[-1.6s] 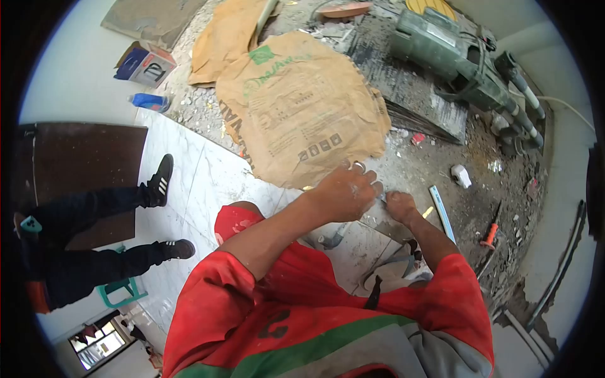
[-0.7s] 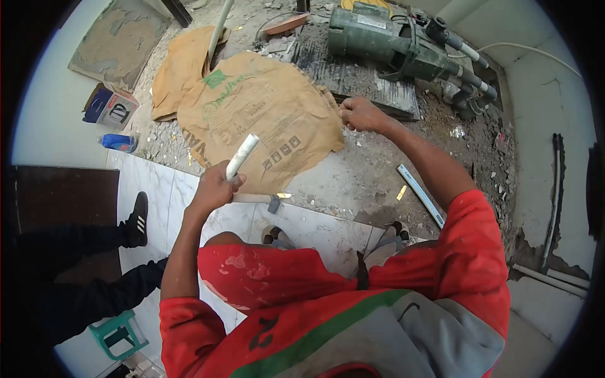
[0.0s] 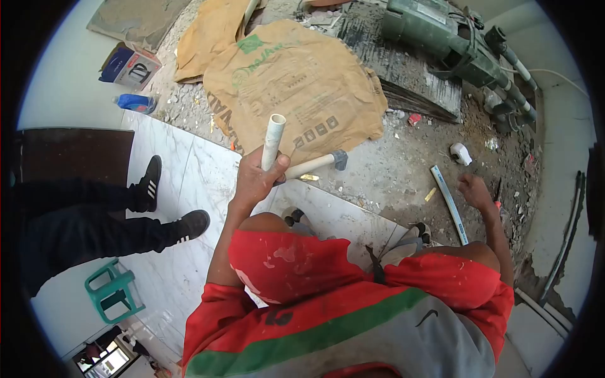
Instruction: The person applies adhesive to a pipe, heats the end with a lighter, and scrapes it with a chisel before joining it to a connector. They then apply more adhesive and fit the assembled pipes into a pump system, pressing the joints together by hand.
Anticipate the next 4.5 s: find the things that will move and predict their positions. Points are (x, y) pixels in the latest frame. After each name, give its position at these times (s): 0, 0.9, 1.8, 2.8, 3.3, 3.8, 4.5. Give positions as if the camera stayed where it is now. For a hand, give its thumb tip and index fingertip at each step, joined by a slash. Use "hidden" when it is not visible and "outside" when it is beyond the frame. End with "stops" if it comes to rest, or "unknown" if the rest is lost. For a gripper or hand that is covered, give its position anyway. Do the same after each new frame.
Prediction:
white PVC pipe assembly with gray elbows: (273, 170) (289, 180) (274, 176) (427, 146) (409, 169) (385, 141) (388, 160)
blue lighter: hidden (74, 97) (215, 16) (447, 172) (420, 188) (457, 202) (449, 214)
left hand: (287, 157)/(280, 165) (309, 170)/(299, 177) (290, 161)/(284, 171) (414, 156)/(400, 141) (406, 180)/(396, 165) (415, 155)/(397, 147) (424, 149)/(405, 158)
right hand: (461, 185)/(461, 183) (318, 151)/(319, 137) outside (462, 157)/(453, 151) (430, 165)/(423, 167) (450, 202)/(454, 198) (440, 213)/(442, 211)

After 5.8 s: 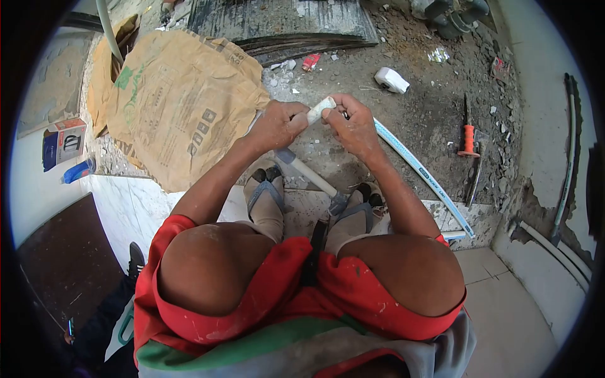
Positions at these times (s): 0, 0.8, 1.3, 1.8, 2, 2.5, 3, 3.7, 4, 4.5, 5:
white PVC pipe assembly with gray elbows: (285, 154) (299, 130) (262, 96) (249, 115) (250, 115) (249, 112) (250, 112) (250, 112) (250, 112) (250, 112) (243, 122)
blue lighter: (345, 115) (364, 136) (355, 159) hidden hidden hidden hidden hidden hidden hidden hidden
metal adhesive can: (418, 235) (418, 235) (418, 235) (418, 235) (418, 235) (409, 228) (353, 151) (348, 158) (347, 157) (344, 155) (347, 159)
black cap with applicator brush: (421, 241) (421, 241) (421, 241) (421, 241) (421, 241) (421, 237) (369, 154) (356, 150) stops
left hand: (300, 118)/(305, 120) (297, 137)/(311, 148) (255, 104)/(266, 114) (254, 124)/(248, 132) (259, 130)/(251, 135) (255, 125)/(255, 132) (328, 164)/(323, 122) (353, 171)/(357, 128) (352, 182)/(347, 133) (345, 181)/(345, 130) (244, 126)/(237, 115)
right hand: (324, 113)/(324, 104) (354, 91)/(350, 95) (354, 118)/(351, 121) (379, 154)/(381, 152) (424, 209)/(435, 214) (412, 236)/(426, 238) (360, 157)/(380, 154) (349, 156)/(367, 150) (346, 155)/(361, 151) (345, 158)/(359, 145) (272, 83)/(283, 75)

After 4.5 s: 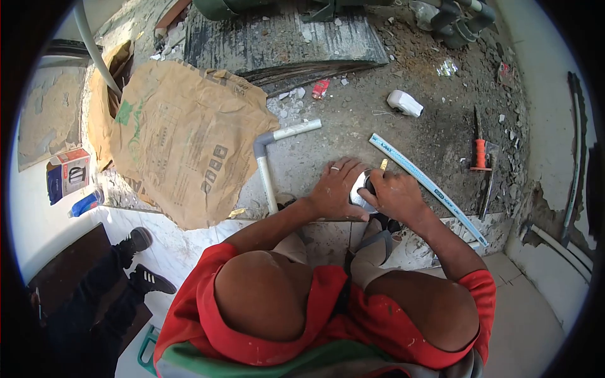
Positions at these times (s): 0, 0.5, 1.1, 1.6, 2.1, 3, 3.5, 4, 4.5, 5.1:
white PVC pipe assembly with gray elbows: (261, 147) (256, 159) (220, 233) (225, 225) stops
metal adhesive can: (363, 189) (366, 193) (366, 193) (366, 193) (407, 202) hidden hidden (450, 248) stops
black cap with applicator brush: (372, 184) (376, 184) (376, 184) (402, 199) (425, 213) hidden hidden hidden (456, 260) (449, 248)
brown paper cement sack with green logo: (192, 140) (192, 140) (159, 143) (190, 168) (194, 172) (162, 188) (149, 193) (166, 186) (92, 144) (83, 146)
left hand: (365, 214)/(363, 164) (258, 163)/(249, 153) (222, 242)/(210, 236) (170, 119)/(161, 113) (181, 112)/(170, 108) (176, 132)/(174, 118) (159, 130)/(158, 127) (174, 112)/(176, 108) unknown
right hand: (364, 192)/(378, 178) (286, 122)/(296, 110) (195, 99)/(213, 91) (287, 145)/(309, 119) (416, 215)/(433, 216) (181, 135)/(193, 124) (169, 133)/(181, 128) (236, 124)/(250, 116) (457, 266)/(468, 273) (459, 252)/(468, 255)

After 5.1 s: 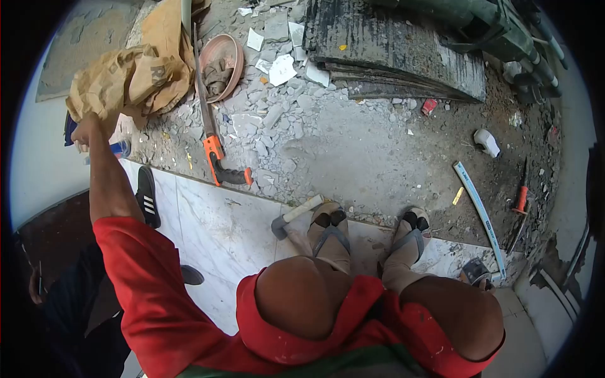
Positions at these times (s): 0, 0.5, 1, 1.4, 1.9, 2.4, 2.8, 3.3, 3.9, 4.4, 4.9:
white PVC pipe assembly with gray elbows: (289, 218) (289, 218) (289, 218) hidden hidden hidden hidden hidden (294, 208) (304, 198) (334, 161)
blue lighter: hidden hidden hidden hidden hidden hidden hidden hidden (463, 182) (469, 182) (470, 194)
metal adhesive can: (475, 273) (477, 248) (428, 185) (421, 191) (428, 164) (417, 151) (419, 150) (418, 153) (412, 145) stops
black cap with applicator brush: (489, 273) (493, 259) (447, 186) (433, 193) (444, 170) (437, 158) (438, 159) (439, 170) (447, 169) (457, 168) (446, 175)
brown paper cement sack with green logo: (128, 83) (189, 200) stops
left hand: (91, 115)/(83, 132) (241, 83)/(194, 83) (433, 197)/(412, 163) (423, 185)/(424, 172) (430, 160)/(424, 139) (423, 145)/(417, 126) (424, 145)/(418, 126) (426, 139)/(420, 120) (295, 218)/(289, 204) (314, 203)/(315, 187) (354, 164)/(356, 148)
right hand: (484, 279)/(489, 283) (488, 253)/(496, 259) (441, 177)/(450, 186) (428, 201)/(442, 198) (433, 173)/(448, 168) (431, 165)/(445, 157) (428, 161)/(444, 155) (441, 181)/(444, 164) (446, 184)/(455, 160) (458, 181)/(467, 161) (443, 191)/(457, 165)

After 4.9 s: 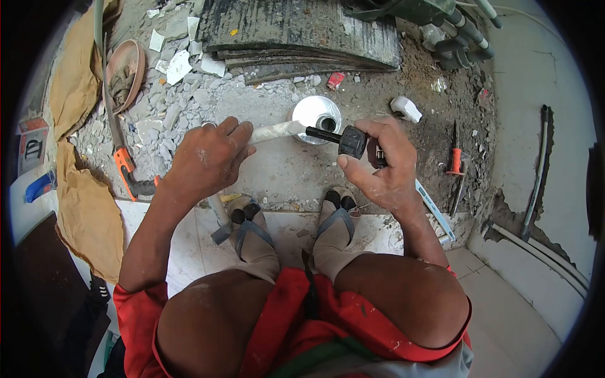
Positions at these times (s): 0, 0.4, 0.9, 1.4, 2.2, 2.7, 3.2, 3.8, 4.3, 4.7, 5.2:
white PVC pipe assembly with gray elbows: (227, 151) (220, 152) (205, 158) (202, 148) (200, 140) (202, 140) (181, 153) (163, 160) (163, 157) (160, 162) (191, 163)
blue lighter: (381, 158) (377, 156) (371, 146) (353, 154) (350, 154) (365, 131) hidden hidden hidden hidden hidden
metal adhesive can: (317, 120) (317, 120) (317, 120) (317, 120) (317, 120) (317, 120) (317, 120) (309, 120) (310, 120) (309, 120) (346, 137)
black cap with applicator brush: (347, 141) (343, 140) (342, 114) (330, 112) (329, 114) (339, 122) (334, 127) (322, 123) (320, 124) (317, 126) (352, 142)
left hand: (245, 150)/(243, 132) (241, 149)/(238, 131) (234, 152)/(230, 133) (235, 138)/(228, 126) (229, 131)/(221, 119) (228, 132)/(220, 120) (203, 134)/(194, 130) (189, 139)/(182, 133) (190, 135)/(184, 130) (190, 138)/(184, 132) (208, 134)/(199, 129)
right hand: (347, 160)/(359, 128) (342, 159)/(356, 128) (347, 118)/(346, 106) (332, 117)/(333, 111) (336, 107)/(329, 118) (338, 124)/(341, 121) (334, 138)/(339, 120) (320, 136)/(332, 115) (316, 134)/(334, 129) (321, 139)/(325, 120) (340, 151)/(352, 143)

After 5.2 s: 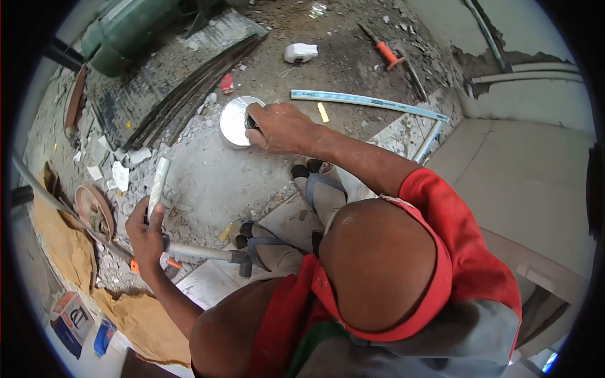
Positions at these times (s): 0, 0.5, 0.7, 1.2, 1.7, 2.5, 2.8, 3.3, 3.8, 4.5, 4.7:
white PVC pipe assembly with gray elbows: (156, 232) (165, 197) (164, 189) (172, 194) (178, 199) (186, 209) (189, 206) (175, 212) (165, 220) (205, 158) (223, 137)
blue lighter: hidden hidden hidden (256, 133) (229, 132) (329, 131) (367, 164) hidden hidden hidden hidden
metal adhesive can: (242, 122) (418, 150) (410, 153) (406, 150) (406, 150) (406, 150) (406, 150) (415, 156) (413, 154) hidden hidden
black cap with applicator brush: (251, 121) (427, 158) (422, 162) (421, 162) (420, 162) (420, 162) (420, 162) (428, 156) (419, 150) hidden hidden
left hand: (160, 204)/(156, 205) (175, 161)/(171, 165) (179, 157)/(172, 158) (187, 158)/(181, 159) (191, 162)/(186, 163) (180, 178)/(182, 175) (172, 179)/(182, 178) (151, 194)/(160, 192) (143, 203)/(151, 203) (191, 128)/(196, 134) (211, 104)/(216, 110)
right hand: (253, 135)/(261, 119) (424, 154)/(431, 154) (421, 161)/(428, 159) (240, 116)/(241, 134) (224, 113)/(223, 138) (325, 131)/(326, 136) (362, 167)/(369, 159) (429, 147)/(437, 144) (404, 158)/(425, 139) (399, 241)/(423, 230) (411, 240)/(420, 232)

